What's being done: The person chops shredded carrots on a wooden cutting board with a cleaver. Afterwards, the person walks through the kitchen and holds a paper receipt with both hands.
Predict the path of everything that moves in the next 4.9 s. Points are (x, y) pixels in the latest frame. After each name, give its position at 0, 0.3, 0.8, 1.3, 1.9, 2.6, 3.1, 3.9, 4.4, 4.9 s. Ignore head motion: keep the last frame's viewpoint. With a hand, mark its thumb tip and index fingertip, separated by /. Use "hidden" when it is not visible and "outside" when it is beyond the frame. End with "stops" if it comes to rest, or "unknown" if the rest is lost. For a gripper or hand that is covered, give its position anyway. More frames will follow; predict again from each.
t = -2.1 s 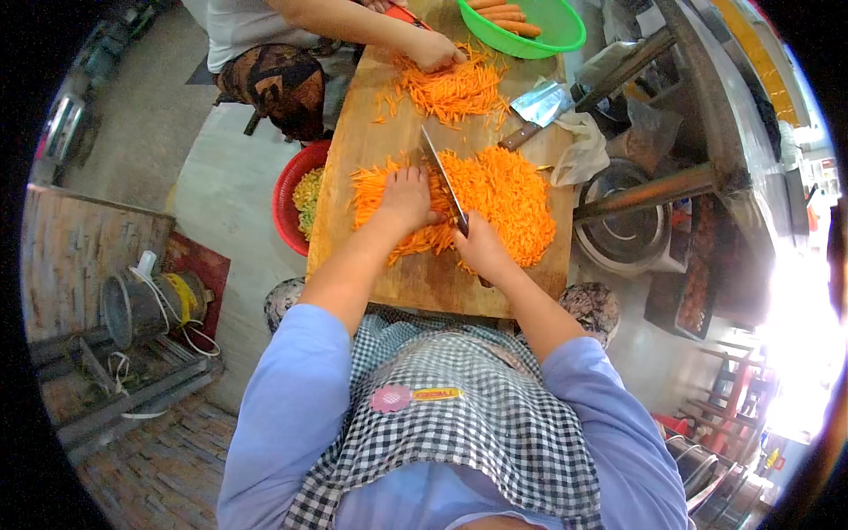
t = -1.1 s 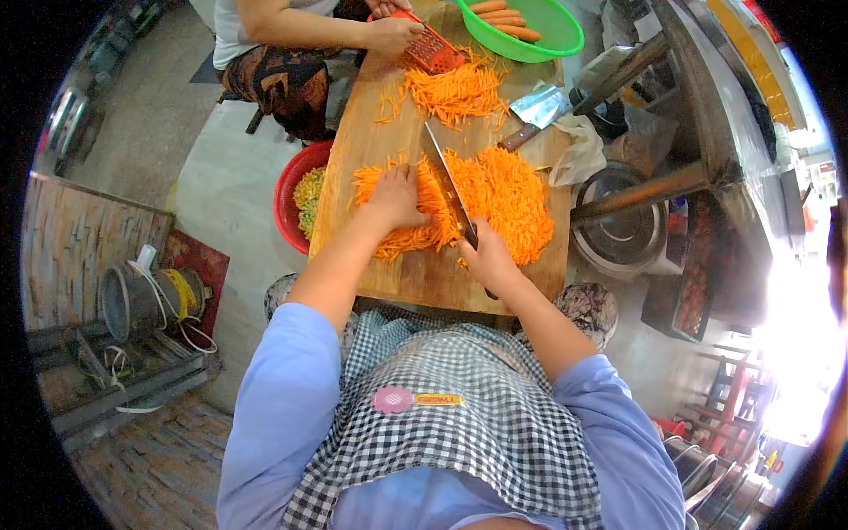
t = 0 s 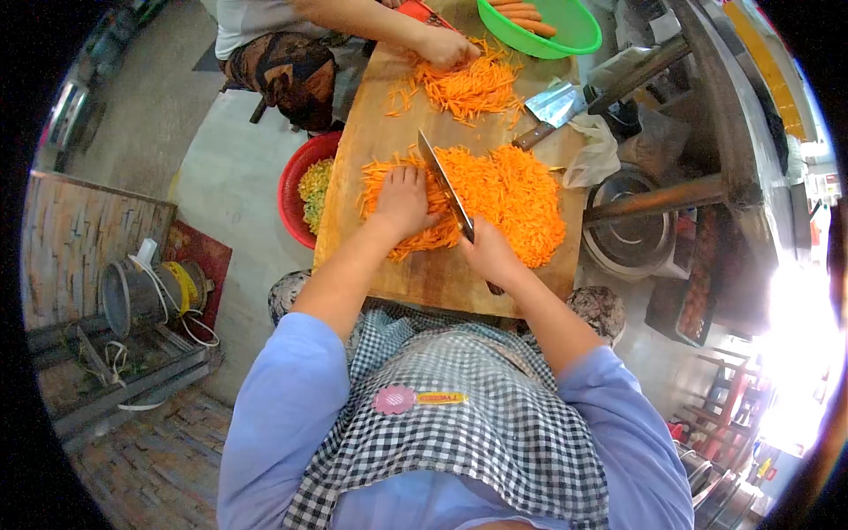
dark-handled cleaver: (447, 185) (448, 178) (433, 181) (445, 182) (444, 198) (431, 182) (427, 189) (424, 191) (427, 206) (416, 190)
left hand: (436, 216)/(417, 170) (438, 215)/(414, 160) (432, 216)/(410, 170) (417, 144)/(407, 135) (418, 187)/(411, 162) (411, 185)/(408, 169) (407, 188)/(403, 173) (401, 189)/(399, 172) (400, 190)/(393, 173) (392, 191)/(388, 179)
right hand: (460, 239)/(470, 234) (459, 237)/(468, 232) (446, 239)/(458, 232) (451, 242)/(460, 229) (459, 258)/(469, 246) (444, 237)/(454, 232) (445, 245)/(455, 240) (444, 247)/(452, 241) (450, 260)/(458, 249) (432, 246)/(441, 239)

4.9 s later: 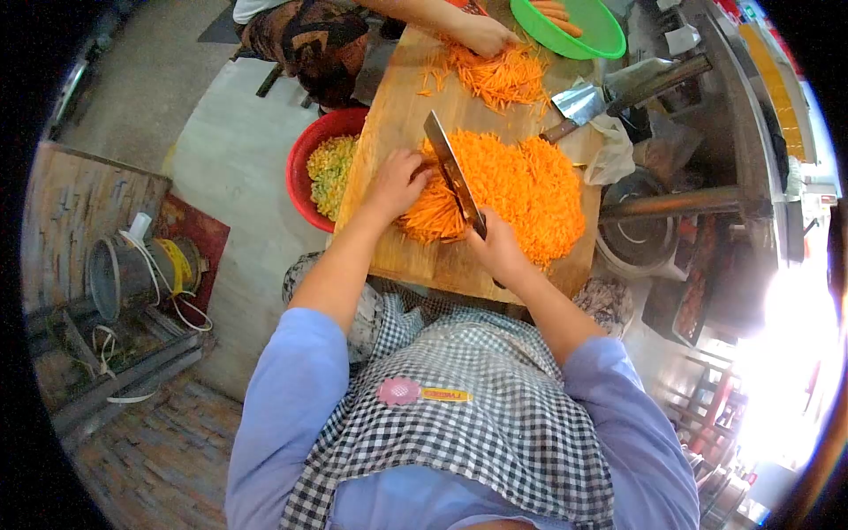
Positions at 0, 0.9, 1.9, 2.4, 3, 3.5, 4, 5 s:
dark-handled cleaver: (453, 172) (453, 187) (439, 188) (447, 201) (441, 186) (426, 188) (434, 204) (429, 200)
left hand: (425, 171)/(421, 158) (420, 178)/(416, 164) (417, 182)/(412, 172) (413, 186)/(408, 169) (415, 195)/(407, 176) (414, 204)/(407, 179) (415, 212)/(406, 187) (412, 215)/(404, 194)
right hand: (467, 230)/(475, 224) (476, 247)/(484, 237) (462, 242)/(469, 232) (471, 259)/(480, 250) (461, 247)/(471, 240) (446, 241)/(453, 234) (459, 259)/(468, 252) (450, 255)/(457, 243)

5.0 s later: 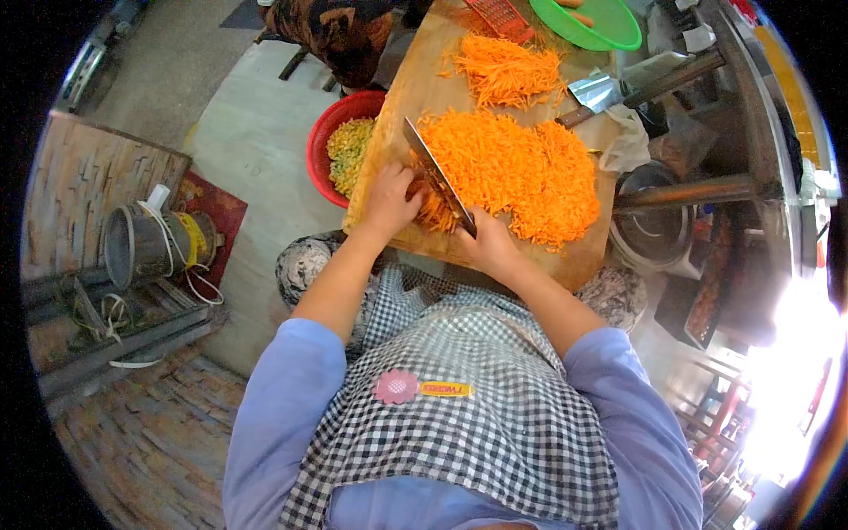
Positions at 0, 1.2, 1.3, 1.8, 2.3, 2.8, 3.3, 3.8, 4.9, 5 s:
dark-handled cleaver: (439, 176) (508, 186) (518, 198) (541, 214) (541, 233) (530, 247) (551, 230) (520, 225) (488, 226) (480, 222)
pile of chopped carrot shreds: (502, 175) (508, 180) (510, 182) stops
left hand: (421, 192)/(414, 170) (447, 214)/(424, 182) (450, 224)/(427, 189) (476, 212)/(451, 191) (432, 191)/(407, 172) (478, 216)/(447, 196) (459, 165)/(457, 150) (473, 223)/(457, 214) (473, 231)/(467, 223) (473, 233)/(466, 226)
right hand: (458, 232)/(466, 220) (522, 252)/(528, 239) (530, 261)/(537, 250) (557, 271)/(561, 262) (557, 287)/(558, 281) (556, 298)/(559, 288) (569, 290)/(573, 281) (553, 275)/(557, 262) (534, 261)/(538, 250) (526, 259)/(532, 249)

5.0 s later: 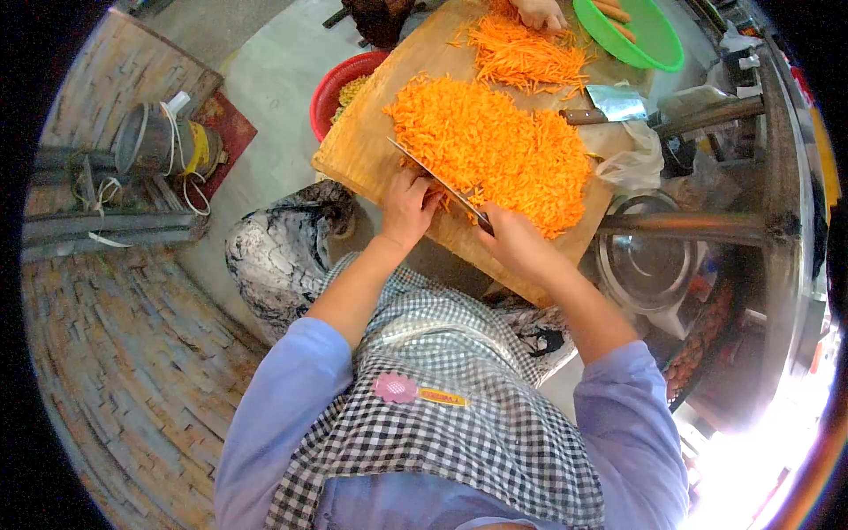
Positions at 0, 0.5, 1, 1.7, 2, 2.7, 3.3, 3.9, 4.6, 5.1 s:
dark-handled cleaver: (440, 182) (443, 188) (440, 175) (430, 197) (417, 216) (493, 140) (523, 134) (416, 144) (468, 157) (390, 97)
left hand: (436, 197)/(429, 187) (427, 199)/(412, 181) (423, 200)/(408, 183) (402, 206)/(393, 197) (363, 191)/(356, 184) (366, 142)/(356, 132) (370, 143)/(358, 135) (359, 138)/(353, 131) stops
right hand: (480, 234)/(491, 226) (480, 236)/(491, 228) (471, 229)/(480, 227) (462, 242)/(475, 234) (469, 246)/(472, 230) (475, 215)/(486, 209) (506, 202)/(515, 204) (440, 213)/(446, 192) (518, 194)/(525, 185) (390, 153)/(398, 148)

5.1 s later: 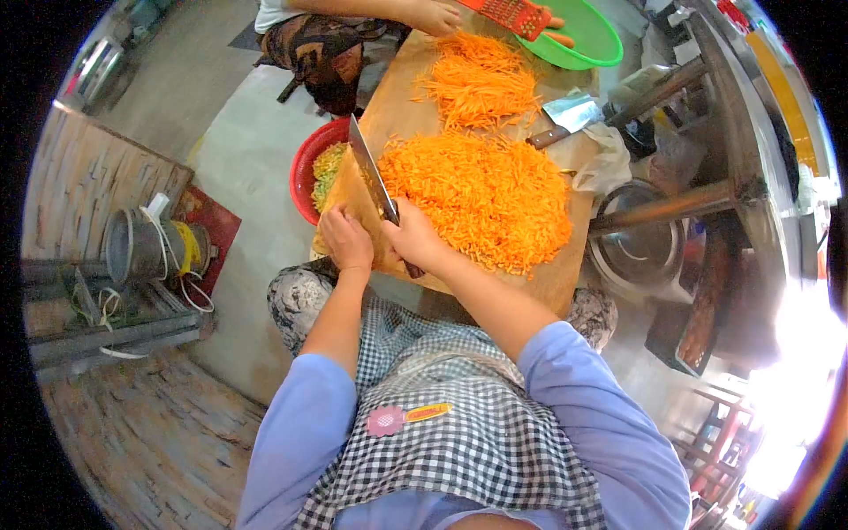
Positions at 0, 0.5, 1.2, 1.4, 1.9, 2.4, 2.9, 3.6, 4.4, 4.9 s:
dark-handled cleaver: (371, 171) (456, 171) (509, 169) (510, 170) (445, 193) (469, 209) (506, 194) (490, 223) (511, 243) (513, 237)
pile of chopped carrot shreds: (476, 196) (510, 203) (529, 205) (531, 206) (531, 204) (531, 201) (538, 204) (531, 200) stops
left hand: (348, 215)/(341, 206) (349, 215)/(343, 207) (350, 214)/(343, 207) (351, 214)/(344, 207) (350, 214)/(344, 204) (350, 213)/(344, 205) (351, 214)/(345, 207) (357, 212)/(347, 208) (550, 140)/(538, 133) (556, 133)/(547, 120)
right hand: (385, 224)/(390, 217) (445, 222)/(451, 217) (492, 212)/(498, 211) (497, 211)/(502, 212) (447, 260)/(456, 250) (481, 267)/(485, 258) (503, 243)/(508, 242) (495, 279)/(495, 275) (515, 271)/(516, 263) (512, 257)/(515, 254)

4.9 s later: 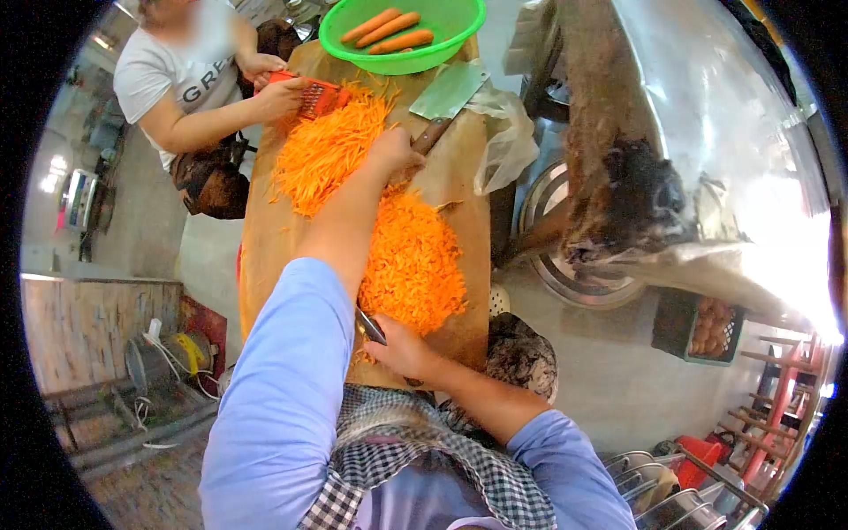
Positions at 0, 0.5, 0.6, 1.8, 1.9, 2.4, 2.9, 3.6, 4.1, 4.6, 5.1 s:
dark-handled cleaver: (366, 322) (346, 303) (348, 304) (331, 293) (331, 302) (329, 308) (339, 309) (340, 306) (346, 273) (356, 255) (361, 252)
small pale yellow vegetable scrap: hidden hidden hidden (282, 341) (246, 368) (220, 393) (285, 392) (303, 57) hidden hidden hidden
left hand: (418, 163)/(407, 151) (345, 198)/(340, 187) (365, 199)/(360, 183) (280, 339)/(283, 332) (247, 363)/(249, 356) (223, 390)/(223, 384) (282, 386)/(284, 382) (236, 228)/(232, 204) (378, 371)/(332, 317) (378, 309)/(354, 259) (330, 193)/(306, 158)
right hand: (367, 344)/(375, 337) (365, 348)/(368, 335) (365, 347)/(368, 334) (358, 344)/(356, 323) (360, 351)/(360, 333) (363, 359)/(363, 342) (369, 363)/(375, 348) (367, 362)/(373, 344) (360, 329)/(366, 314) (370, 318)/(375, 304) (374, 312)/(380, 297)

